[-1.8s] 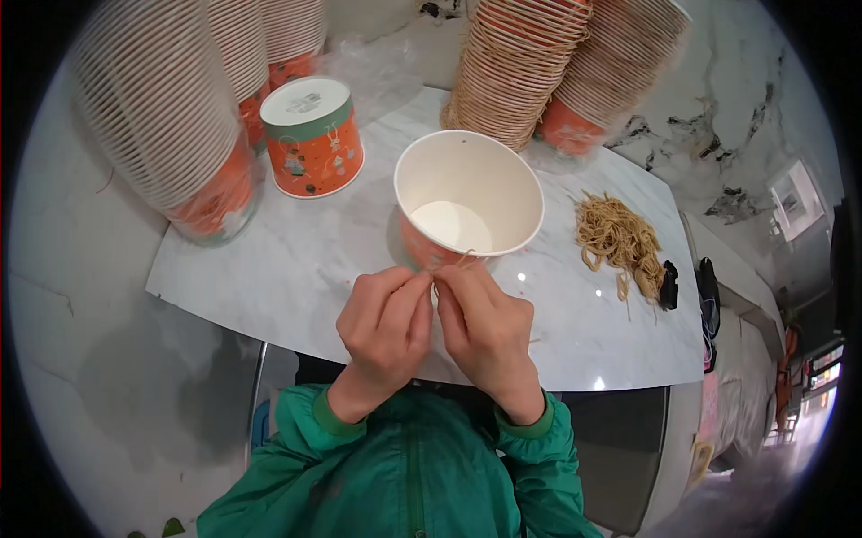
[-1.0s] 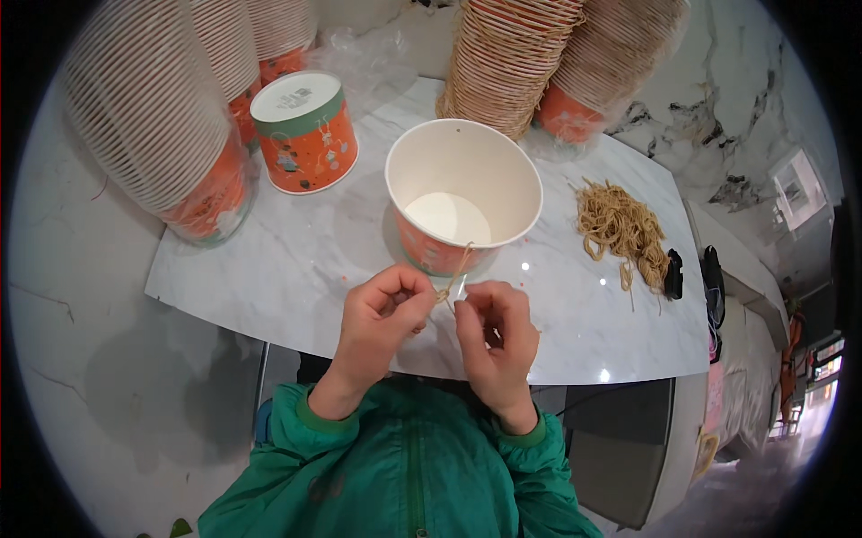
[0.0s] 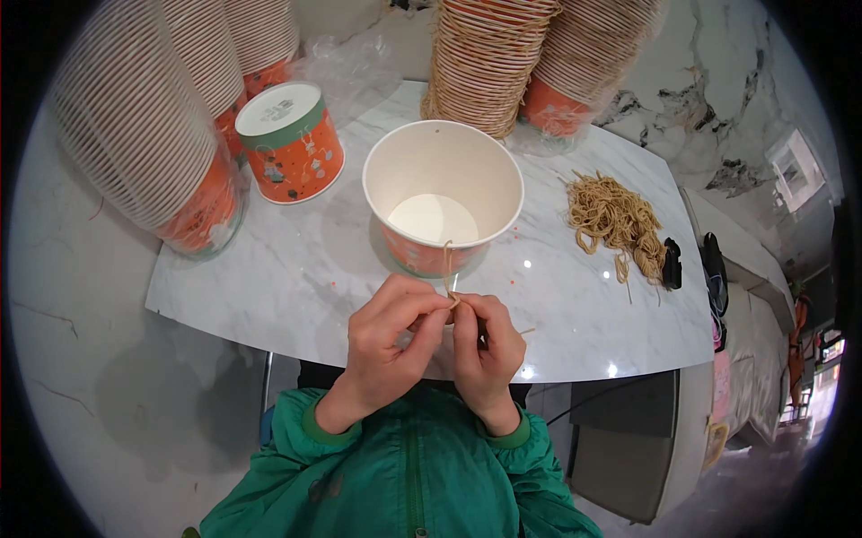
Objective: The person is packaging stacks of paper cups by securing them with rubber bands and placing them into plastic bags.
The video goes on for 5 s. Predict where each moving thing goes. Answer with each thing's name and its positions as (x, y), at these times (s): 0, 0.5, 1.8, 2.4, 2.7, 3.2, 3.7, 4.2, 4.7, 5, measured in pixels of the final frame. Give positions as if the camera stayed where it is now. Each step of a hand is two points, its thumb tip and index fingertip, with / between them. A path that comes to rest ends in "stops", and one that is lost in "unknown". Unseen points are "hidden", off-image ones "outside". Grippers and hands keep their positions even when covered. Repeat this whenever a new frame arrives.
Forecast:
orange paper bucket: (443, 195) (443, 195) (443, 195) (443, 195) (443, 195) (443, 195) (443, 195) (443, 195) (440, 188) (457, 207)
piece of tan twine: (451, 295) (463, 302) (452, 305) (441, 297) (435, 277) (440, 296) (438, 305) (460, 308) (436, 365) (428, 378)
left hand: (436, 310)/(444, 302) (454, 281)/(456, 272) (444, 262)/(451, 264) (425, 248)/(432, 249) (439, 285)/(447, 275) (426, 286)/(440, 268) (425, 275)/(438, 256) (431, 332)/(465, 315) (429, 251)/(460, 244) (444, 271)/(446, 255)
right hand: (458, 307)/(458, 293) (465, 312)/(466, 307) (453, 320)/(455, 319) (450, 318)/(450, 318) (449, 316)/(448, 315) (447, 314)/(448, 313) (442, 328)/(444, 326) (465, 358)/(459, 355) (443, 443)/(429, 434) (445, 472)/(429, 464)

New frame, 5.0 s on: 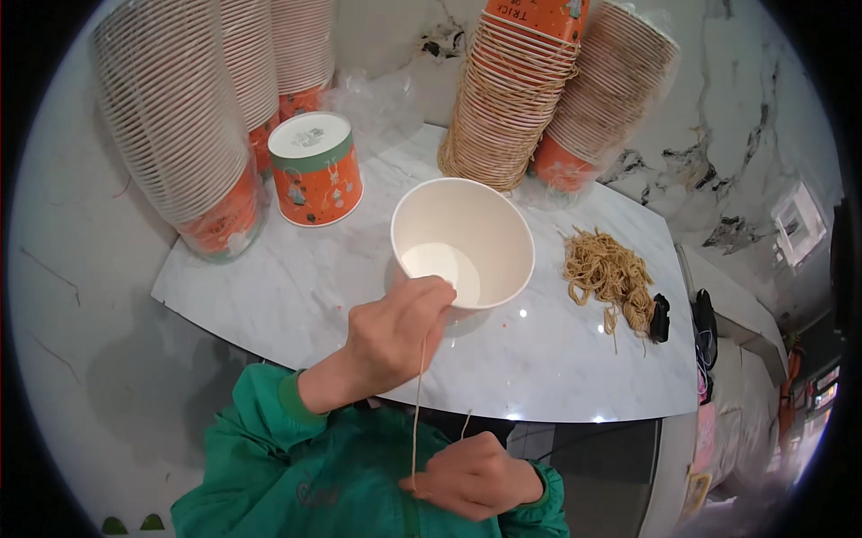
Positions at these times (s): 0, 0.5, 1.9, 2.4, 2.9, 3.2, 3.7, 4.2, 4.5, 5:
orange paper bucket: (461, 250) (440, 278) (427, 247) (427, 247) (427, 247) (430, 246) (419, 244) (418, 240) (424, 240) (426, 235)
piece of tan twine: (418, 401) (480, 265) (497, 270) (492, 255) (492, 260) (493, 260) (484, 241) (485, 241) (487, 241) (480, 237)
left hand: (443, 306)/(446, 292) (411, 209)/(427, 187) (444, 389)/(453, 368) (418, 371)/(422, 365) (389, 326)/(397, 313) (396, 298)/(416, 271) (414, 303)/(433, 288) (416, 302)/(438, 287) (418, 298)/(444, 281) (441, 281)/(455, 273)
right hand: (424, 490)/(409, 480) (531, 324)/(526, 323) (536, 329)/(528, 337) (471, 369)/(484, 331) (457, 347)/(463, 341) (457, 336)/(464, 332) (454, 322)/(461, 320) (455, 314)/(458, 310) (451, 308)/(457, 305) (457, 301)/(461, 301)

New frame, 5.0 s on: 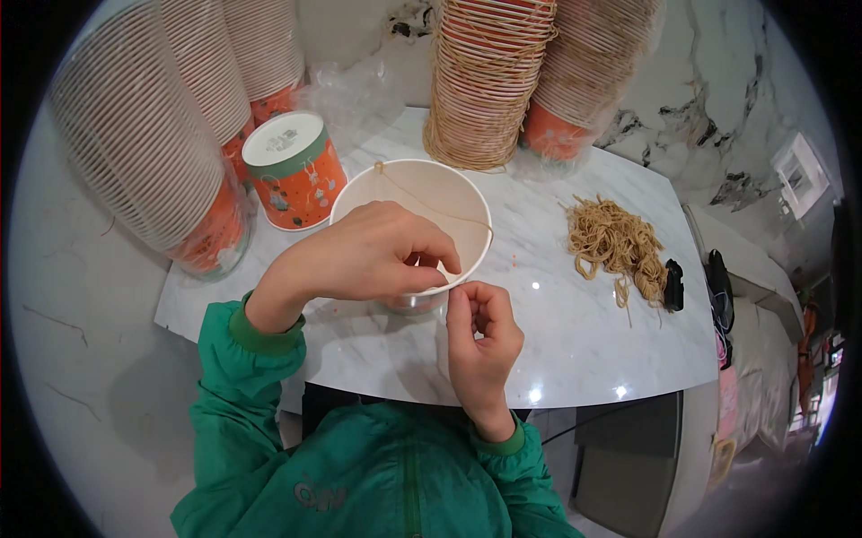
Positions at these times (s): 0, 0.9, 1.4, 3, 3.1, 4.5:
orange paper bucket: (415, 226) (386, 225) (419, 213) (426, 220) (425, 221) (406, 205)
piece of tan twine: (471, 222) (454, 233) (460, 230) (455, 242) (454, 242) (397, 208)
left hand: (434, 274)/(449, 263) (393, 315)/(394, 313) (405, 312)/(410, 302) (403, 300)/(400, 299) (402, 300)/(399, 299) (351, 284)/(345, 276)
right hand: (455, 293)/(458, 292) (439, 305)/(429, 291) (416, 307)/(412, 292) (424, 308)/(421, 297) (423, 308)/(418, 296) (379, 277)/(368, 265)

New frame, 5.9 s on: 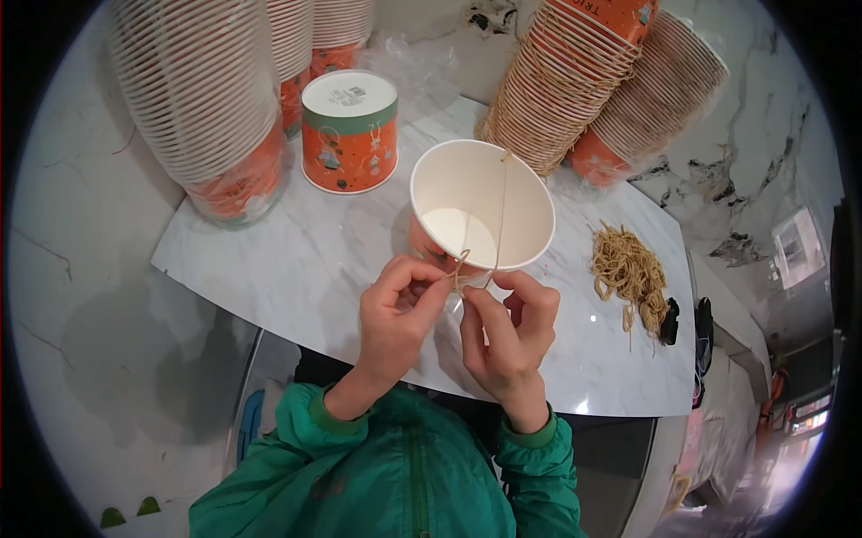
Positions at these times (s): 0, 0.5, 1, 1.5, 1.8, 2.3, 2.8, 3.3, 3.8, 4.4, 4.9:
piece of tan twine: (498, 246) (496, 245) (491, 244) (477, 226) (467, 212) (468, 223) (468, 242) (475, 246) (491, 249) (489, 248) (475, 247)
left hand: (445, 284)/(443, 282) (450, 290)/(457, 284) (443, 282)/(443, 277) (418, 279)/(417, 269) (408, 271)/(411, 260) (412, 278)/(411, 274) (431, 286)/(438, 287) (441, 296)/(446, 292) (438, 281)/(465, 265) (442, 279)/(466, 265) (424, 302)/(444, 290)
right hand: (478, 304)/(472, 288) (476, 291)/(479, 273) (466, 299)/(470, 284) (444, 281)/(440, 255) (443, 279)/(434, 260) (454, 281)/(450, 260) (454, 303)/(459, 286) (458, 303)/(467, 285) (472, 311)/(474, 304) (476, 315)/(478, 311) (470, 308)/(475, 304)

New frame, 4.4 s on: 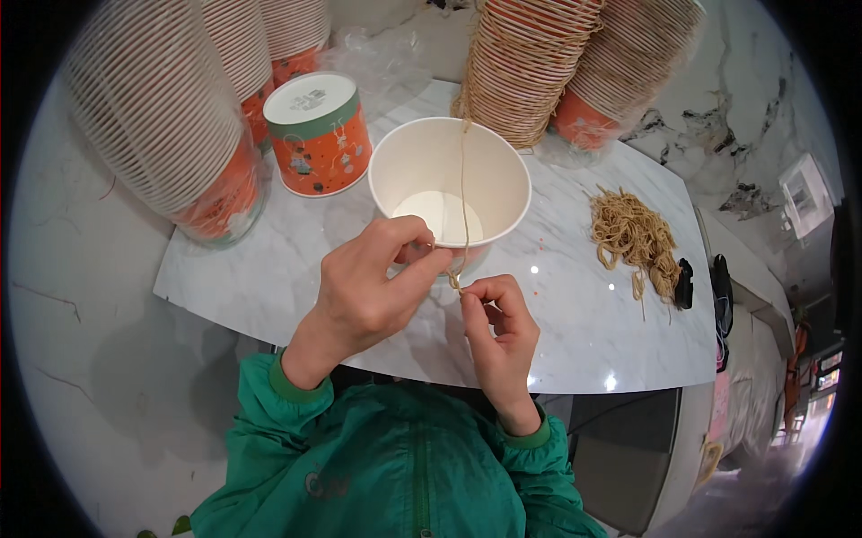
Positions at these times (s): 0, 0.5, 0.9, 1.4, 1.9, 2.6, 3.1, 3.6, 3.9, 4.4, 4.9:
orange paper bucket: (450, 191) (445, 199) (448, 202) (443, 199) (433, 198) (429, 200) (437, 204) (440, 200) (450, 200) (449, 210) (446, 213)
piece of tan twine: (466, 229) (449, 230) (439, 229) (439, 227) (427, 213) (454, 193) (464, 202) (466, 198) (470, 203) (496, 222) (486, 248)
left hand: (420, 268)/(439, 251) (403, 294)/(419, 280) (410, 288)/(420, 274) (408, 293)/(415, 282) (378, 283)/(386, 267) (386, 253)/(394, 242) (391, 250)/(390, 250) (391, 254)/(392, 247) (407, 284)/(416, 245) (441, 286)/(449, 273) (437, 278)/(452, 266)
right hand: (465, 301)/(466, 297) (456, 295)/(460, 290) (446, 290)/(450, 281) (436, 292)/(440, 278) (429, 269)/(424, 255) (435, 265)/(432, 251) (456, 269)/(447, 255) (458, 267)/(449, 243) (477, 260)/(462, 214) (493, 269)/(484, 262) (506, 240)/(504, 234)

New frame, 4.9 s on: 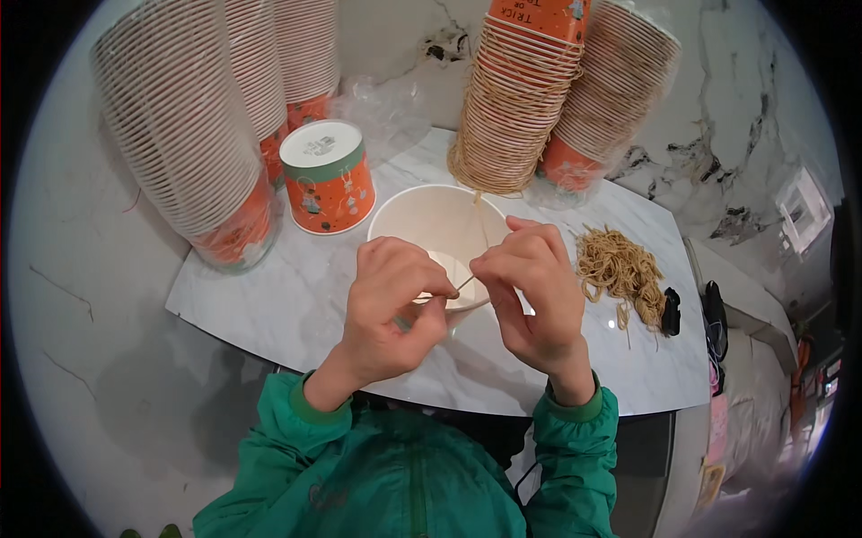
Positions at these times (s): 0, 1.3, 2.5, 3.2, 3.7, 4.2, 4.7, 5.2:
orange paper bucket: (439, 249) (478, 265) (460, 242) outside outside outside stops
piece of tan twine: (471, 278) (527, 263) (475, 298) hidden hidden (577, 64) hidden hidden
orange paper bucket: (327, 178) (327, 178) (327, 178) (327, 178) (327, 178) (327, 178) (327, 178) (342, 159)
left hand: (431, 305)/(443, 294) (450, 319)/(458, 310) (379, 329)/(393, 302) (327, 330)/(329, 320) (324, 326)/(326, 313) (326, 331)/(328, 321) (326, 328)/(328, 316) (321, 322)/(323, 311)
right hand: (489, 272)/(484, 265) (565, 233)/(569, 216) (513, 305)/(497, 277) outside outside (576, 70)/(566, 72) (457, 130)/(454, 121) (389, 170)/(387, 156)

